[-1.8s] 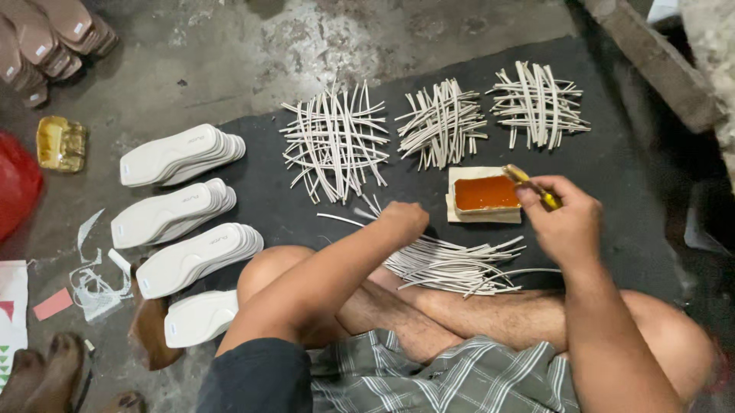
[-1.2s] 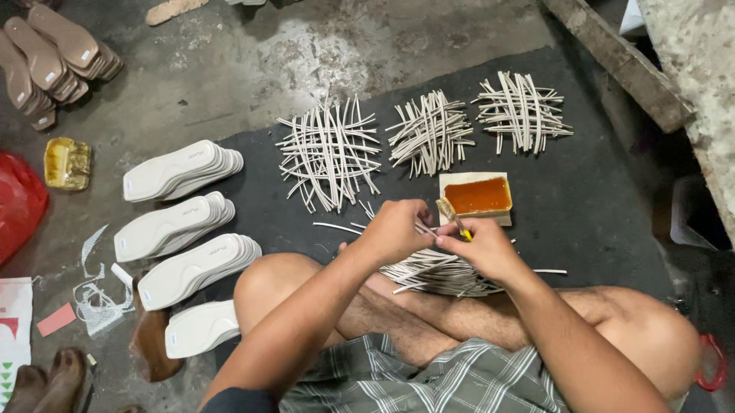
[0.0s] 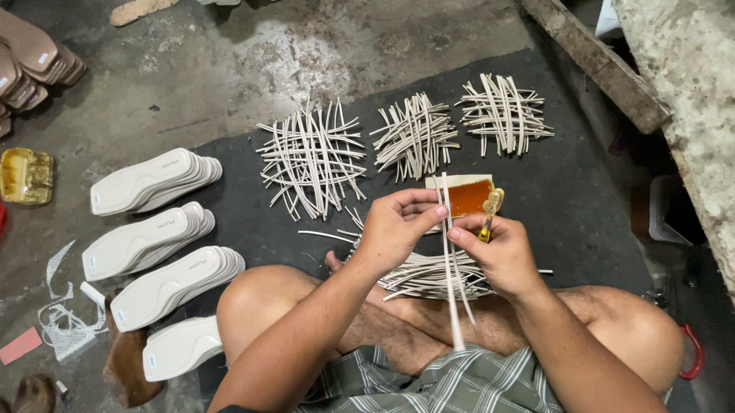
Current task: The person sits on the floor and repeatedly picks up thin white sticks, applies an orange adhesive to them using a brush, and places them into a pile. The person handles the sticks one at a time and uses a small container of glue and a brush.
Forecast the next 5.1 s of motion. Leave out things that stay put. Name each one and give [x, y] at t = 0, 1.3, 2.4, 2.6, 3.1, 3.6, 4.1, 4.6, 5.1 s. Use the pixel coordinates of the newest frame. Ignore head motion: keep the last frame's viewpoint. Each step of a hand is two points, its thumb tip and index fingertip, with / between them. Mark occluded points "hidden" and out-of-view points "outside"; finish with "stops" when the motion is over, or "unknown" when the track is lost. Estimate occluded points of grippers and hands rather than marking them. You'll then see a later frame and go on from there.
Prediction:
yellow-handled glue brush: [486, 227] [487, 226] [520, 224] [517, 222] [506, 228] [529, 209] [534, 223] [505, 206] [526, 202]
small bunch of thin white sticks: [450, 258] [449, 244] [432, 295] [453, 281] [445, 235] [419, 273] [421, 265] [424, 278] [438, 281]
left hand: [440, 211]/[441, 198] [441, 212]/[444, 198] [460, 259]/[471, 254] [464, 246]/[474, 237] [448, 239]/[445, 230] [428, 216]/[426, 207] [441, 209]/[440, 203] [446, 210]/[445, 205] [460, 215]/[457, 207]
right hand: [454, 234]/[452, 227] [452, 234]/[455, 230] [491, 242]/[475, 233] [482, 233]/[475, 233] [476, 233]/[473, 227] [510, 205]/[510, 195] [511, 219]/[505, 213] [492, 207]/[490, 195] [503, 199]/[509, 191]

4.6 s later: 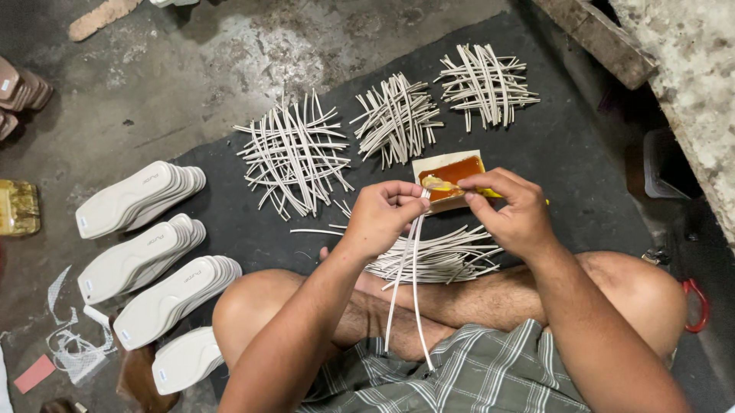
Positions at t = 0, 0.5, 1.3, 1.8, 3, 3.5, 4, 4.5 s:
yellow-handled glue brush: [482, 192] [505, 185] [470, 222] [481, 225] [492, 201] [521, 179] [515, 183] [516, 191]
small bunch of thin white sticks: [410, 273] [425, 273] [395, 177] [442, 224] [397, 266] [317, 152] [288, 151] [288, 139]
left hand: [425, 202]/[424, 196] [440, 204]/[438, 196] [371, 158]/[379, 164] [432, 244]/[433, 238] [422, 215]/[431, 200] [304, 115]/[300, 106] [258, 143]/[257, 143] [252, 137]/[234, 161]
right hand: [470, 194]/[466, 182] [481, 184]/[488, 175] [444, 227]/[440, 231] [463, 237]/[462, 242] [476, 196]/[471, 183] [502, 167]/[503, 155] [502, 182]/[505, 173] [509, 195]/[509, 187]

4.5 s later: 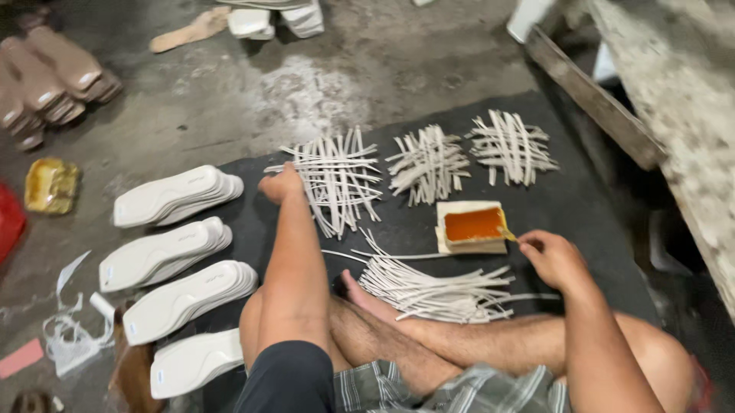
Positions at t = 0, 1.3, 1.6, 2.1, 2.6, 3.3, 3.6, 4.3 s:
yellow-handled glue brush: [528, 243] [517, 263] [517, 263] [517, 263] [517, 263] [517, 263] [517, 263] [512, 261]
left hand: [291, 160]/[268, 179] [388, 164]/[373, 143] [394, 166]/[379, 142] [401, 187]/[389, 161] [398, 190]/[386, 157] [416, 223]/[411, 205] [430, 291]/[431, 283] [439, 300]/[436, 296]
right hand: [522, 245]/[522, 239] outside outside outside outside [515, 96]/[518, 100] [518, 236]/[535, 222] [510, 260]/[514, 254]

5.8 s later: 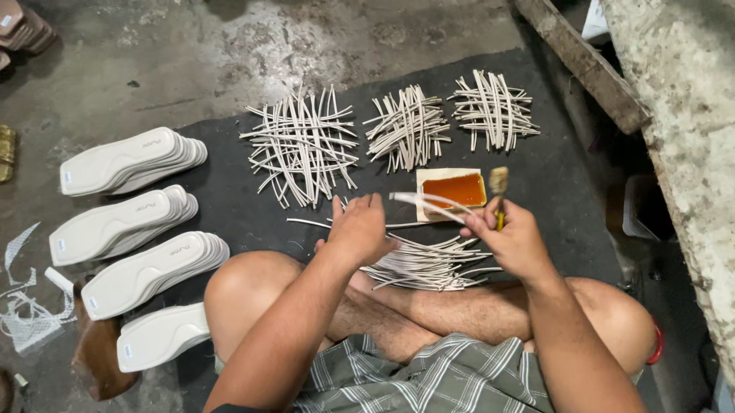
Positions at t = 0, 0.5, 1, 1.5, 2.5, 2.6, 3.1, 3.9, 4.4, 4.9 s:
yellow-handled glue brush: [500, 211] [480, 214] [540, 185] [557, 187] [557, 174] [557, 172] [566, 161] [514, 203] [522, 208] [519, 184]
small bunch of thin white sticks: [442, 206] [435, 218] [441, 282] [439, 249] [433, 280] [427, 285] [430, 279] [413, 278] [407, 276] [409, 282]
left hand: [401, 242]/[379, 195] [428, 187]/[428, 172] [453, 241]/[452, 236] [454, 238]/[456, 231] [463, 243]/[458, 234] [461, 239]/[459, 233] [460, 239]/[457, 236] [425, 220]/[420, 207] [425, 222]/[421, 210] [432, 222]/[431, 211]
right hand: [472, 217]/[490, 225] [450, 232]/[469, 238] [467, 223]/[496, 228] [473, 224]/[501, 230] [479, 230]/[512, 234] [479, 229]/[509, 234] [478, 223]/[509, 231] [486, 213]/[484, 205] [495, 217]/[492, 210] [478, 218]/[476, 205]

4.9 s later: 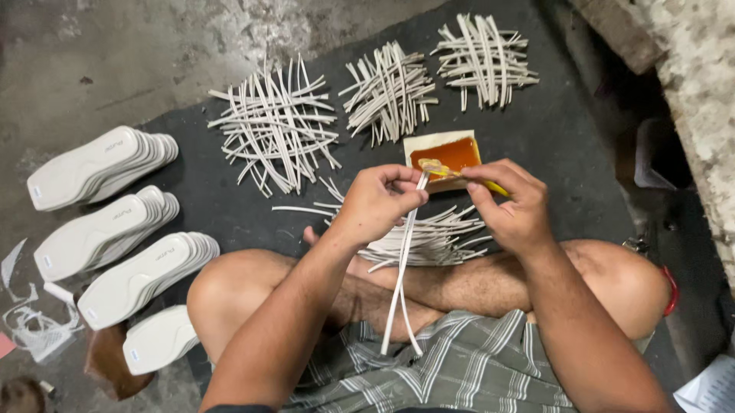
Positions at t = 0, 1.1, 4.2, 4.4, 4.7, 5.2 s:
yellow-handled glue brush: [482, 181] [445, 210] hidden [447, 148] [498, 154] [493, 169]
small bunch of thin white sticks: [404, 262] [401, 180] hidden hidden [412, 240] [404, 243]
left hand: [424, 195]/[424, 182] [381, 136]/[371, 129] unknown
right hand: [474, 186]/[471, 172] [422, 223]/[416, 226] unknown

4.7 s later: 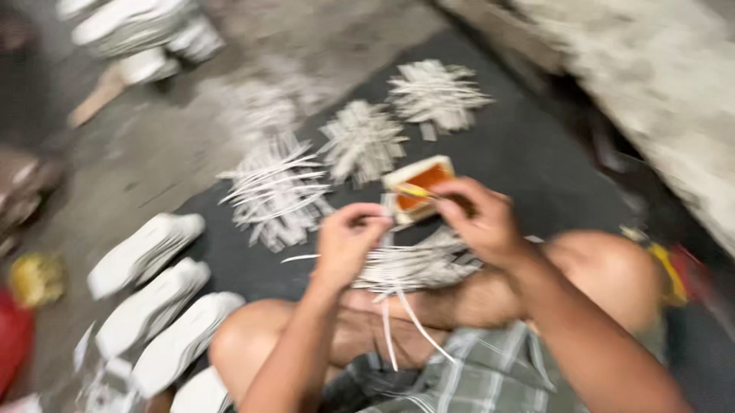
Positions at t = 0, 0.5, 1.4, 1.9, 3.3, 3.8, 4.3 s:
yellow-handled glue brush: [448, 201] [442, 216] [464, 209] [456, 205] [444, 210] [440, 216] [459, 224]
small bunch of thin white sticks: [393, 287] [380, 290] [307, 202] [271, 187] hidden hidden hidden
small bunch of thin white sticks: hidden hidden hidden hidden hidden [399, 255] [392, 235]
left hand: [386, 224]/[385, 216] [387, 227]/[390, 220] [273, 156]/[270, 152] [244, 197]/[246, 197] [378, 244]/[380, 243] [395, 252]/[402, 249] [354, 239]/[350, 221]
right hand: [442, 203]/[439, 190] [436, 218]/[434, 207] [454, 203]/[455, 193] [447, 201]/[446, 192] [432, 214]/[436, 207] [428, 226]/[432, 215] [437, 234]/[434, 230]

